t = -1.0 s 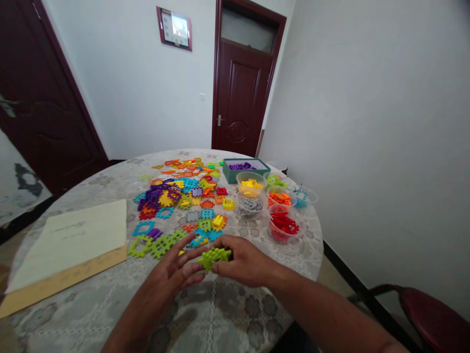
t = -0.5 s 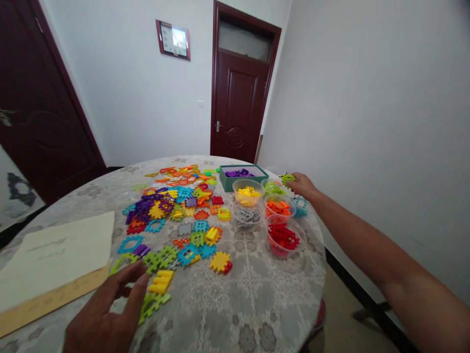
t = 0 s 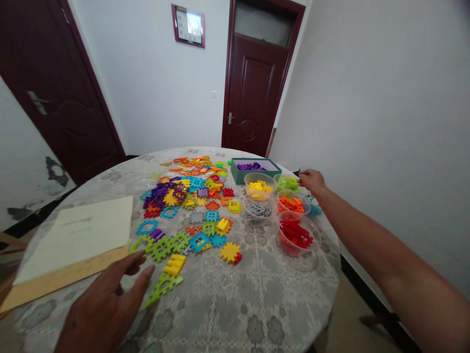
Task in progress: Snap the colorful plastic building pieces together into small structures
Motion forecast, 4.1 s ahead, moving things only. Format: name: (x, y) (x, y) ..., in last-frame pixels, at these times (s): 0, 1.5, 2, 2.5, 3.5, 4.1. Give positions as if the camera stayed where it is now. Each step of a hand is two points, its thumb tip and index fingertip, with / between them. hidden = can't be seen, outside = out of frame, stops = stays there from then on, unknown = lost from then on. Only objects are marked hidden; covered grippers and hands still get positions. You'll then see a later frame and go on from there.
yellow gear-shaped pieces: (230, 253) (229, 245) (223, 227) (224, 226) (218, 241) (218, 241)
left hand: (151, 272)/(145, 256) (184, 286)/(191, 266) (181, 267)/(192, 248) (183, 266)/(191, 254) (186, 267)/(190, 267) (187, 271)/(189, 256)

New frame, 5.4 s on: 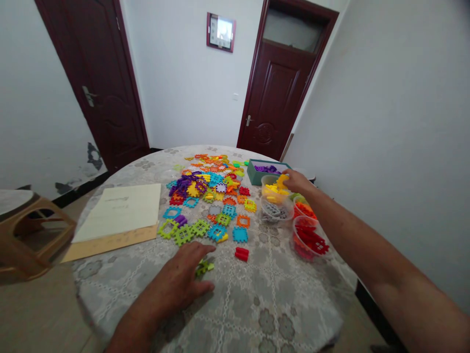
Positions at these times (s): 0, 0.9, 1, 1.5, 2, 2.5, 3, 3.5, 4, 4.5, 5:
bunch of blue square pieces: (240, 234) (240, 235) (241, 235) (236, 233) (219, 233) (221, 229) (219, 225) (202, 232) (194, 232) stops
left hand: (206, 282)/(215, 251) (202, 257)/(209, 237) (203, 256)/(209, 236) (205, 255)/(210, 236) (207, 257)/(213, 245) (206, 256)/(211, 242) (203, 254)/(209, 245) (201, 237)/(200, 226) (188, 232)/(188, 222) (195, 236)/(189, 223) (196, 234)/(191, 223)
right hand: (286, 182)/(283, 174) (242, 240)/(239, 231) (241, 243)/(239, 230) (238, 235)/(236, 227) (223, 238)/(223, 232) (229, 236)/(229, 236) (221, 228)/(224, 225) (202, 237)/(206, 232) (236, 218)/(227, 207) (231, 222)/(230, 216) (231, 217)/(230, 209)

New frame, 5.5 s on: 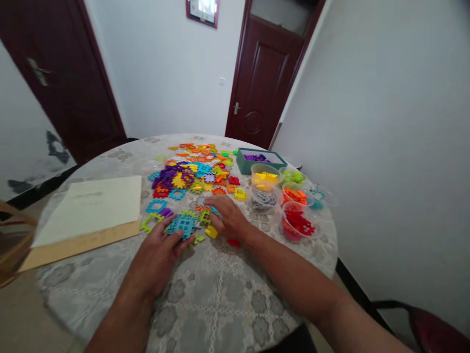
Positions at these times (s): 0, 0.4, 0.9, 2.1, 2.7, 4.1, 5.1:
bunch of blue square pieces: (182, 227) (182, 226) (182, 227) (273, 208) (320, 198) hidden hidden
red connector piece: (234, 242) (234, 242) (234, 242) (234, 242) (234, 242) (261, 233) hidden
left hand: (186, 229)/(180, 214) (186, 229)/(180, 214) (184, 231)/(178, 218) (203, 232)/(196, 213) (199, 239)/(193, 227) (185, 249)/(190, 234) (189, 251)/(197, 237)
right hand: (211, 218)/(203, 205) (222, 211)/(218, 202) (222, 210)/(221, 210) (275, 207)/(273, 198) (328, 185)/(326, 183) (263, 239)/(258, 228) (238, 220)/(234, 209)

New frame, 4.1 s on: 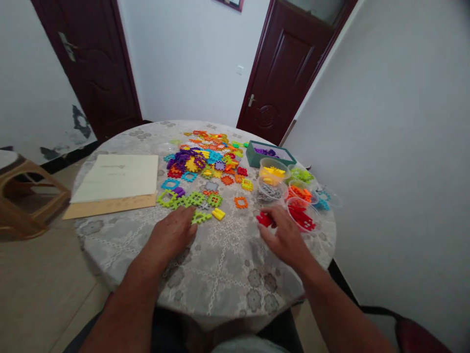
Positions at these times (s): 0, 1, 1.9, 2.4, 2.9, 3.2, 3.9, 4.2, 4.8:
orange square frame piece: (241, 203) (240, 202) (306, 186) hidden hidden hidden hidden hidden hidden
yellow connector piece: (218, 214) (218, 214) (218, 214) (218, 214) (219, 215) (222, 212) (277, 161) hidden hidden
left hand: (194, 224)/(198, 212) (197, 225)/(204, 216) (197, 224)/(204, 213) (196, 224)/(204, 212) (192, 223)/(198, 209) (190, 222)/(198, 209) (191, 222)/(199, 209) (191, 221)/(200, 212) (182, 218)/(188, 210)
right hand: (264, 224)/(261, 214) (242, 207)/(240, 197) (305, 184)/(302, 183) (235, 210)/(232, 206) (220, 220)/(218, 215) (222, 216)/(220, 212) (281, 162)/(276, 158) (242, 182)/(239, 177) (205, 213)/(202, 198)

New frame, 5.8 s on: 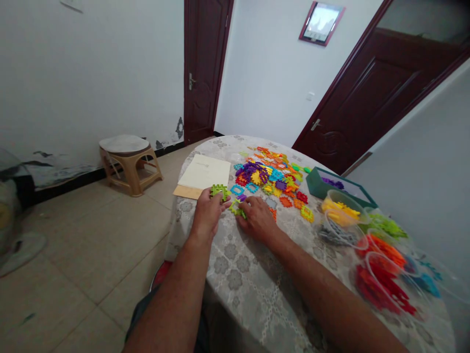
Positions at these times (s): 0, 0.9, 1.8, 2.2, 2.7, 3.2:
bunch of lime green grid pieces: (220, 192) (253, 215) (244, 210) (242, 209) (256, 216) (250, 216)
left hand: (224, 193)/(222, 188) (257, 218)/(256, 209) (248, 209)/(246, 204) (246, 207)/(243, 201) (261, 221)/(259, 212) (254, 217)/(252, 206)
right hand: (238, 217)/(238, 207) (262, 227)/(263, 211) (265, 231)/(260, 224) (255, 237)/(255, 224) (263, 227)/(264, 208) (263, 222)/(264, 217)

